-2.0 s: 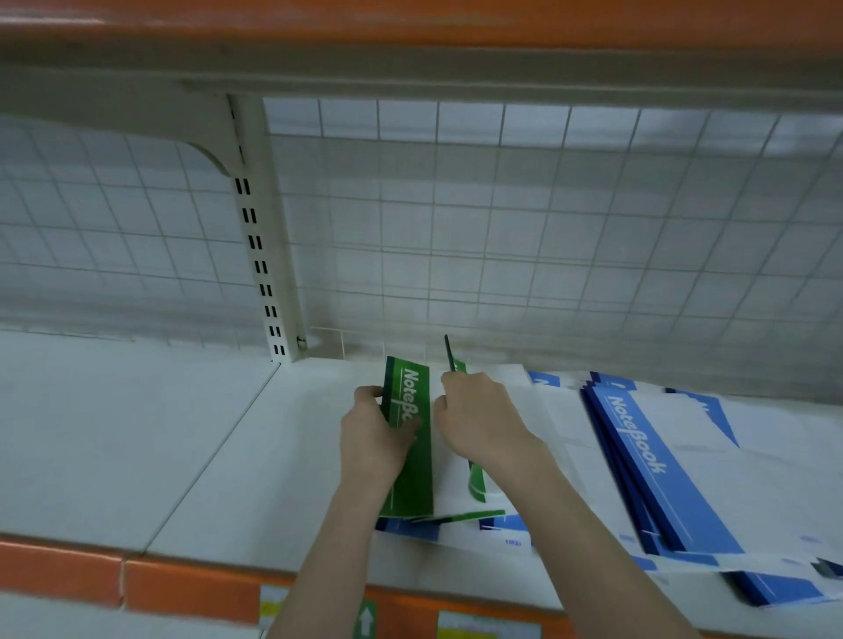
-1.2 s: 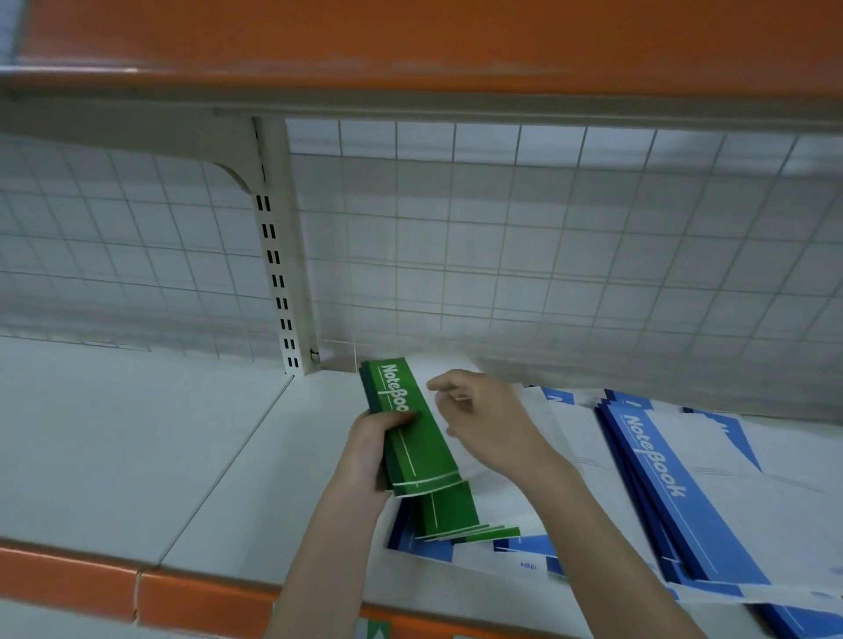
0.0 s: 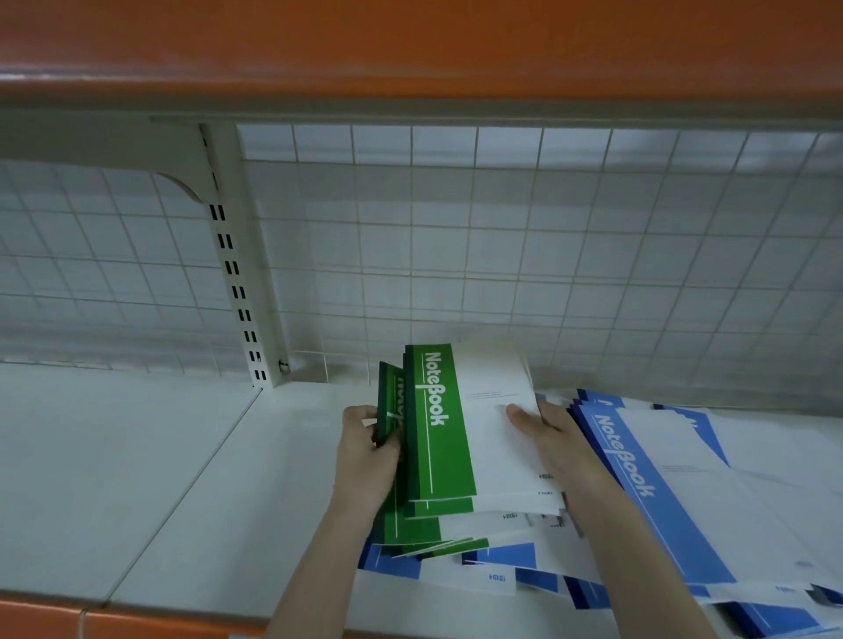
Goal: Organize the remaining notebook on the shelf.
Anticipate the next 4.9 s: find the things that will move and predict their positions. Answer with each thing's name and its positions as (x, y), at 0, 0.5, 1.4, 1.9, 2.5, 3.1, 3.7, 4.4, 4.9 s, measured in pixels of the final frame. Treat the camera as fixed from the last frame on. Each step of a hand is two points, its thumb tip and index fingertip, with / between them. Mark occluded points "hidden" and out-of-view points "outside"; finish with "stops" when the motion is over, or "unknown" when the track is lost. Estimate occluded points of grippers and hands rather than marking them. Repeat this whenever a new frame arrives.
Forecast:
bunch of green and white notebooks: (477, 424) (456, 392) (454, 391) (559, 428) outside outside outside outside outside
left hand: (402, 426)/(388, 410) (429, 411)/(408, 366) (465, 429)/(440, 397) (503, 385)/(504, 393) (798, 450)/(807, 465) outside outside outside outside
right hand: (507, 405)/(498, 402) (496, 389)/(484, 384) (496, 393)/(494, 413) (608, 407)/(601, 436) outside outside outside outside outside

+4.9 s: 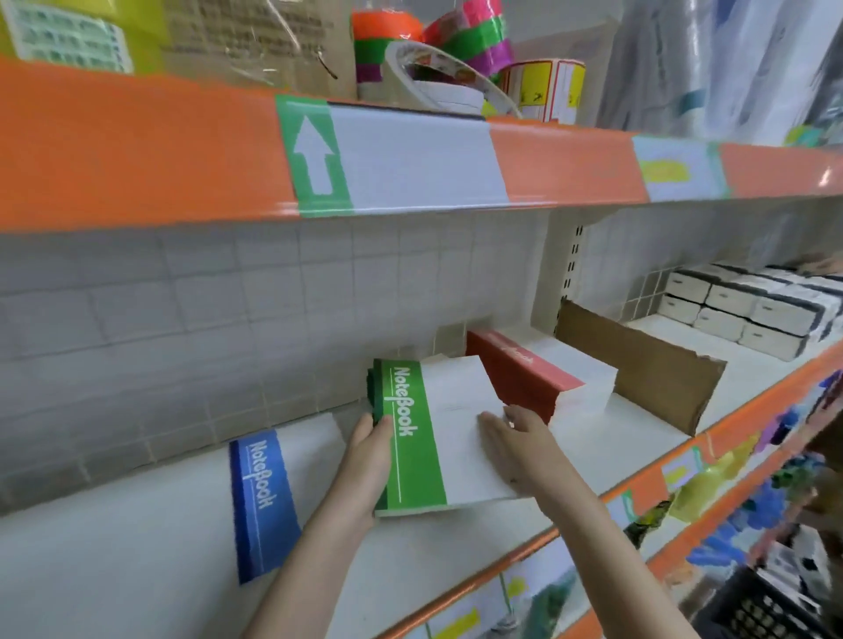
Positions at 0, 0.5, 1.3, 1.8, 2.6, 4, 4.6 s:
bunch of green and white notebooks: (443, 432) (460, 392) (459, 394) (457, 391) (456, 396) hidden hidden
left hand: (387, 415)/(405, 416) (392, 391)/(403, 413) (395, 391)/(408, 418) (396, 389)/(400, 392) (178, 496)/(171, 490) unknown
right hand: (483, 410)/(491, 428) (470, 368)/(494, 380) (464, 378)/(466, 385) (461, 379)/(457, 377) (273, 432)/(269, 412) unknown

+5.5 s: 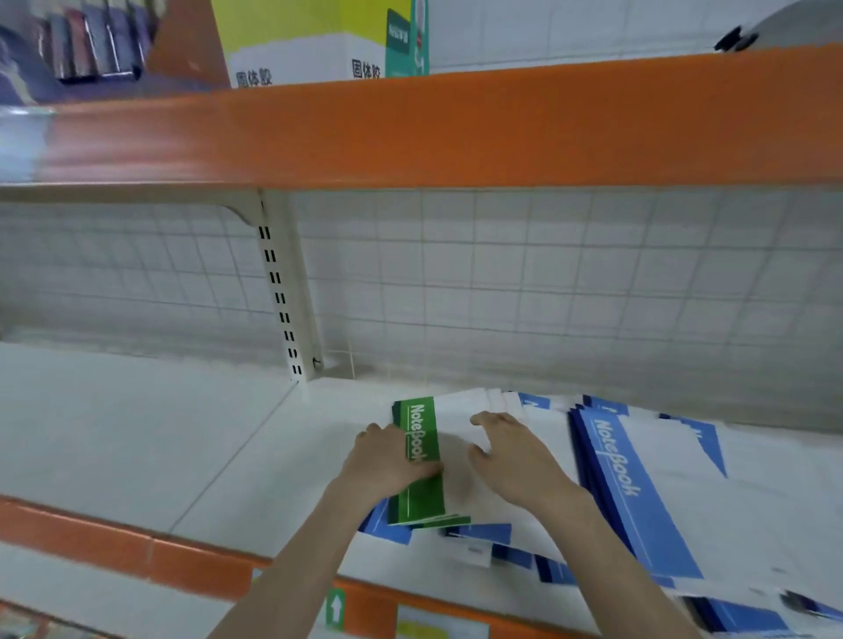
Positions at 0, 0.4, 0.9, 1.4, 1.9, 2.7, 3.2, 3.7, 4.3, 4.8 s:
bunch of green and white notebooks: (454, 455) (473, 453) (473, 450) (476, 449) (484, 451) (480, 430) (496, 402) (563, 436) outside outside
left hand: (455, 462)/(416, 461) (438, 423)/(423, 409) (421, 452)/(404, 457) (423, 448)/(420, 449) (426, 425)/(439, 424) (438, 428)/(443, 402) (470, 394)/(465, 369) (519, 396)/(526, 398) outside outside
right hand: (469, 439)/(468, 411) (416, 484)/(440, 413) (441, 455)/(447, 410) (442, 453)/(446, 410) (456, 439)/(458, 404) (486, 427)/(513, 393) (544, 398)/(546, 423) (630, 437)/(630, 462) outside unknown

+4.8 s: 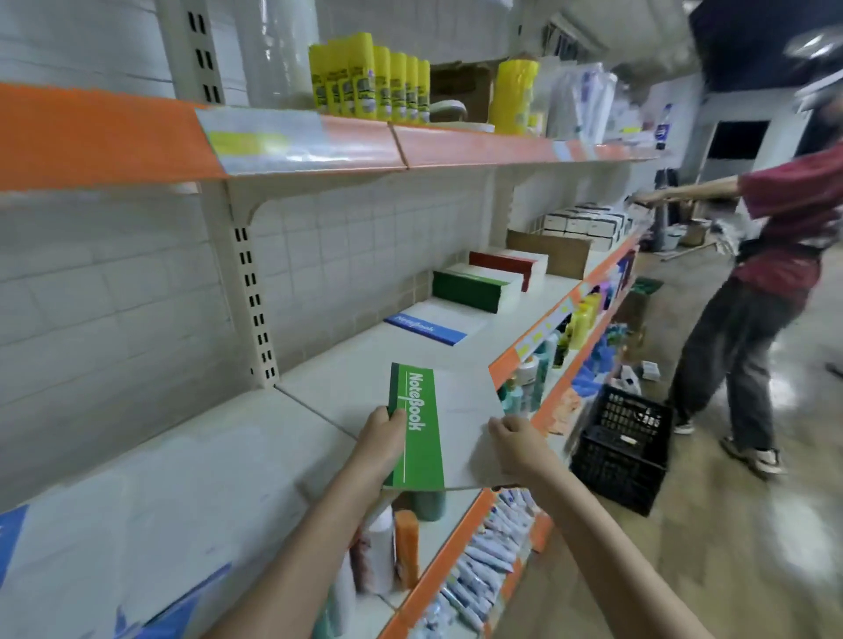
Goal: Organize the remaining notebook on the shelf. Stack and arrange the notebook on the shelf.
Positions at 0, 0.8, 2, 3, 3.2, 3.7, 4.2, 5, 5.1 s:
bunch of green and white notebooks: (448, 428) (603, 367) (528, 262) (497, 269) (496, 270) (496, 269) (502, 265) hidden hidden
left hand: (398, 407)/(409, 419) (570, 348)/(569, 361) (497, 263)/(505, 269) (465, 276)/(466, 288) (465, 276)/(467, 288) (467, 273)/(472, 286) (453, 280)/(443, 286) (368, 383)/(339, 396) (350, 408)/(318, 423)
right hand: (495, 418)/(499, 441) (643, 367)/(648, 378) (542, 257)/(541, 265) (495, 266)/(504, 271) (494, 267)/(499, 276) (494, 267)/(492, 275) (482, 268)/(469, 256) (392, 354)/(362, 347) (375, 372)/(342, 365)

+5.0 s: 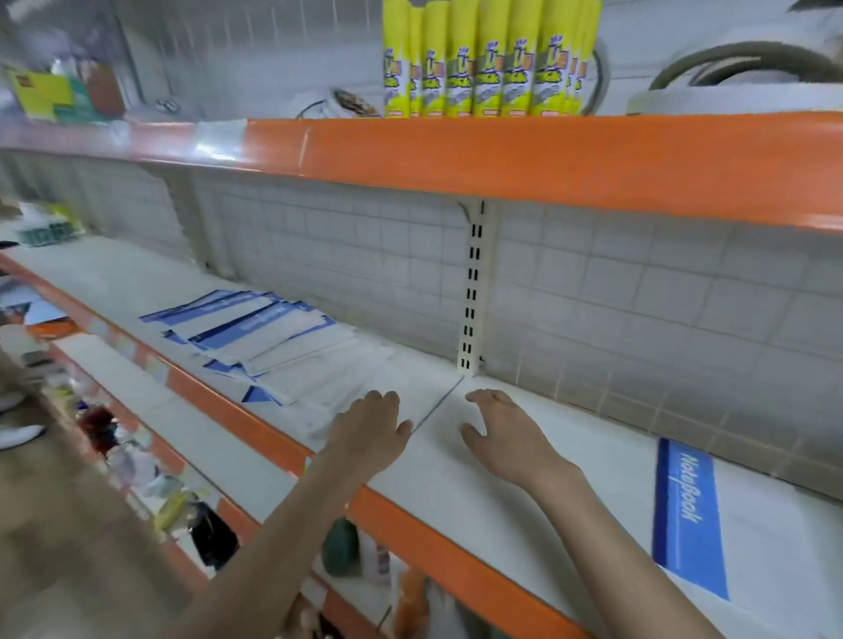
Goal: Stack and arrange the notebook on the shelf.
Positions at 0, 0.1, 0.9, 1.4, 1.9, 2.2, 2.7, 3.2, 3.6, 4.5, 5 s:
bunch of blue and white notebooks: (263, 332) (263, 332) (263, 332) (263, 332) (263, 332) (263, 332) (263, 332) (261, 345) (266, 348) (260, 345) (241, 330)
left hand: (408, 412)/(395, 398) (371, 408)/(359, 395) (160, 387)/(154, 376) (151, 334)/(152, 327) (206, 306)/(212, 299) (233, 300)/(245, 296) (246, 305)/(257, 305) (245, 306)/(254, 303) (242, 306)/(257, 301) (239, 308)/(259, 299) (225, 281)/(228, 303)
right hand: (462, 421)/(466, 391) (419, 411)/(425, 383) (181, 374)/(192, 361) (173, 330)/(183, 318) (220, 311)/(231, 303) (249, 303)/(265, 306) (244, 305)/(262, 312) (264, 298)/(282, 278) (248, 308)/(271, 309) (242, 309)/(270, 298) (246, 289)/(268, 269)

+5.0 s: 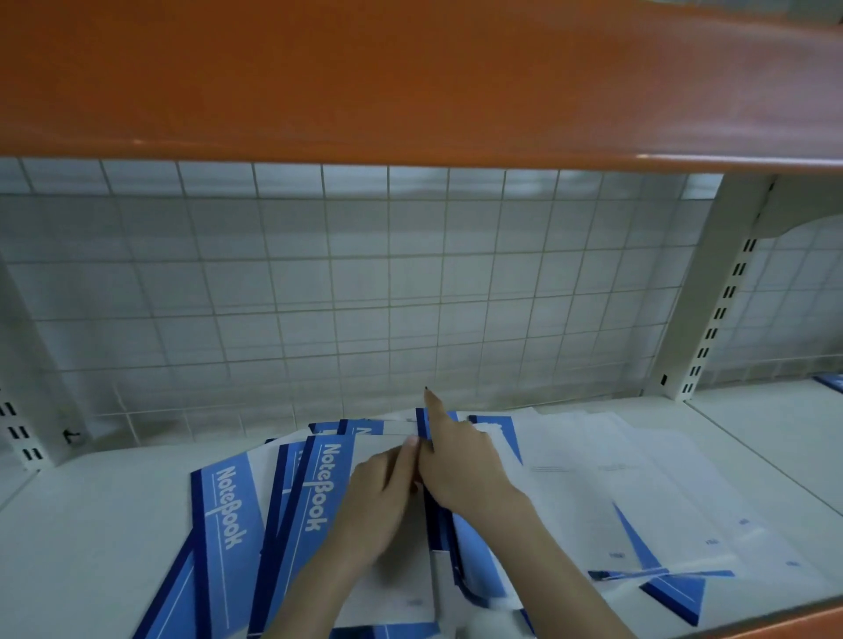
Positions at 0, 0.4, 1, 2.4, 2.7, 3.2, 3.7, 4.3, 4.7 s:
bunch of blue and white notebooks: (494, 507) (449, 502) (418, 480) (436, 471) (422, 468) (418, 415) (475, 449) (770, 466) outside
left hand: (415, 435)/(442, 473) (398, 465)/(384, 434) (364, 456)/(368, 440) (366, 435)/(367, 415) (366, 409)/(386, 419) (414, 440)/(400, 426) (441, 416)/(435, 429) (718, 423)/(711, 440) outside
right hand: (417, 430)/(426, 376) (448, 433)/(424, 411) (500, 445)/(512, 458) (477, 422)/(480, 411) (459, 419)/(459, 436) (444, 420)/(441, 402) (526, 446)/(525, 454) outside outside

